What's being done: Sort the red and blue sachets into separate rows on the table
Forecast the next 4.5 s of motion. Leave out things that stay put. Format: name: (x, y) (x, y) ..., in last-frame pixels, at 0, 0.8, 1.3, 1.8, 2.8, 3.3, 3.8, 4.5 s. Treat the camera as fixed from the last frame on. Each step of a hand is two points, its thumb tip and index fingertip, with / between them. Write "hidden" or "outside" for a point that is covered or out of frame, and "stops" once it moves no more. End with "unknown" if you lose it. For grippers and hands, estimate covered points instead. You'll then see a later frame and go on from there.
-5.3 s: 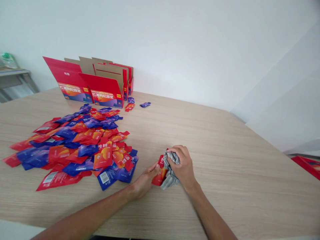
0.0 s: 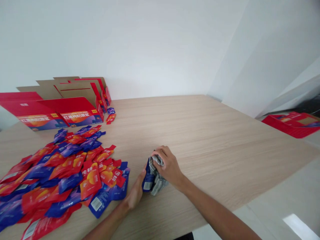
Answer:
grey striped cloth: (158, 175) (152, 182) (153, 184) (156, 177) (161, 170) (157, 189) (159, 173) (158, 173)
blue sachet: (149, 177) (144, 165) (143, 171) (147, 177) (146, 172) (139, 165) (148, 180) (147, 179)
left hand: (147, 169)/(156, 165) (144, 168)/(149, 162) (142, 171)/(149, 163) (146, 175)/(151, 165) (147, 165)/(147, 161) (141, 162)/(141, 163) (150, 168)/(156, 164) (149, 168)/(154, 165)
right hand: (154, 158)/(151, 157) (148, 169)/(145, 168) (149, 172)/(146, 172) (154, 162)/(150, 162) (158, 157)/(155, 158) (146, 181)/(143, 179) (155, 160)/(151, 160) (155, 161)/(151, 161)

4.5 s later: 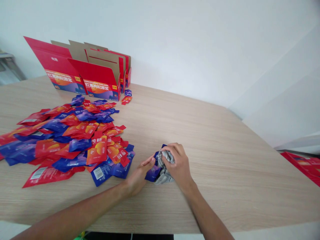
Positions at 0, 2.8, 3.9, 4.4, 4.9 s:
grey striped cloth: (165, 167) (168, 158) (161, 168) (163, 179) (159, 185)
red sachet: (126, 100) hidden (149, 133) (151, 147) (143, 157)
right hand: (164, 153)/(161, 152) (171, 154)/(166, 151) (162, 155)/(158, 152) (157, 154)/(156, 156) (150, 160)/(151, 161)

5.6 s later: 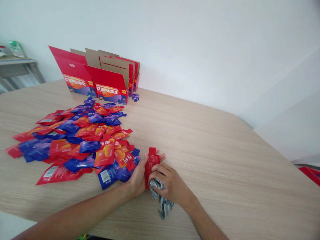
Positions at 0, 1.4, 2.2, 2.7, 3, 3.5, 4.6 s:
grey striped cloth: (162, 197) (165, 185) (165, 190) (166, 185) (167, 183) (164, 191) (169, 187)
red sachet: (152, 166) (156, 178) (155, 176) (156, 179) (157, 180) (149, 174) (154, 171)
left hand: (149, 152)/(159, 152) (158, 161)/(166, 164) (157, 159)/(165, 162) (158, 160)/(166, 168) (159, 164)/(168, 169) (149, 153)/(159, 160) (155, 158)/(163, 161)
right hand: (152, 182)/(150, 180) (161, 169)/(157, 168) (157, 174)/(154, 173) (162, 168)/(157, 167) (166, 164)/(162, 163) (160, 174)/(154, 173) (167, 168)/(164, 168)

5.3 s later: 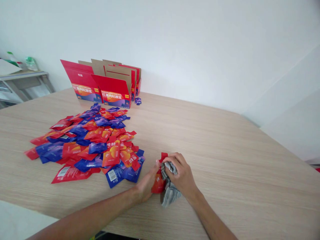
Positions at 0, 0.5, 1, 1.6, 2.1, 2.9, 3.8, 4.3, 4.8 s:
grey striped cloth: (170, 184) (168, 193) (170, 183) (172, 180) (164, 193) stops
red sachet: (159, 175) (157, 171) (159, 175) (161, 181) (157, 167) hidden (115, 126) (75, 114) (78, 115)
right hand: (166, 164)/(162, 163) (160, 174)/(157, 173) (166, 167)/(163, 167) (170, 162)/(167, 162) (156, 179)/(154, 177) (155, 182)/(153, 180) (154, 185)/(151, 182) (155, 183)/(152, 179) (154, 184)/(152, 179)

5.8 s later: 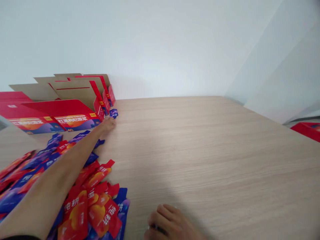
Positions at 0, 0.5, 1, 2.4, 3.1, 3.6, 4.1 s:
grey striped cloth: (158, 230) (157, 224) (155, 219) (170, 233) outside outside outside
blue sachet: (114, 113) (114, 115) (124, 119) (139, 132) (142, 201) (155, 227) (157, 239)
left hand: (118, 122)/(116, 118) (124, 120)/(123, 117) (125, 123)/(125, 119) (144, 140)/(147, 143) (131, 207)/(156, 196) (149, 218)/(164, 208) (152, 219)/(167, 214)

